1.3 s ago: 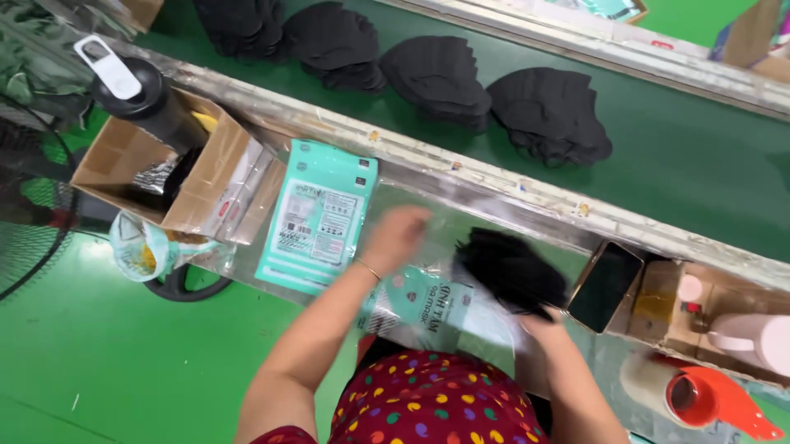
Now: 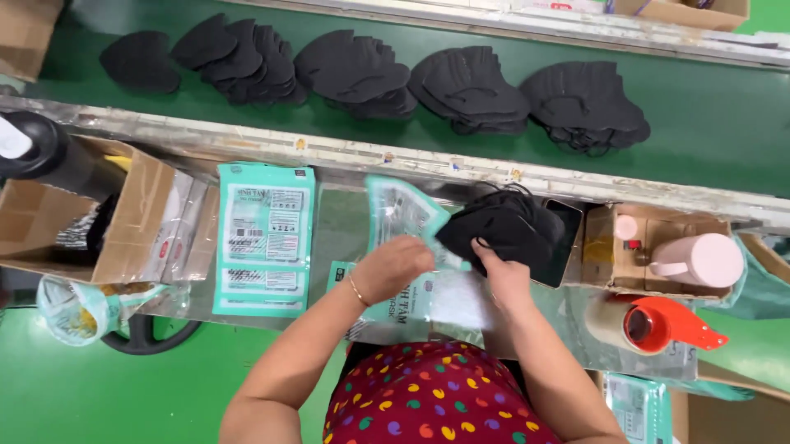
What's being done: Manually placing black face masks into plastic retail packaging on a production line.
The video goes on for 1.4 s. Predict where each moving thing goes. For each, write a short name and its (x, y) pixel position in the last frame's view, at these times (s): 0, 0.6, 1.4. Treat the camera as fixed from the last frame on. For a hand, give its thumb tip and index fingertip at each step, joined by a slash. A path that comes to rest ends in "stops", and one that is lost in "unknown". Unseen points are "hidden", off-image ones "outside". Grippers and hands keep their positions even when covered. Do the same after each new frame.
stack of black face masks: (500, 232) (444, 252) (447, 288)
teal and clear plastic pouch: (405, 224) (410, 284) (449, 288)
left hand: (423, 266)/(426, 261) (414, 232)/(411, 235) (466, 256)/(459, 251)
right hand: (472, 254)/(474, 240) (449, 278)/(442, 267) (472, 268)/(473, 263)

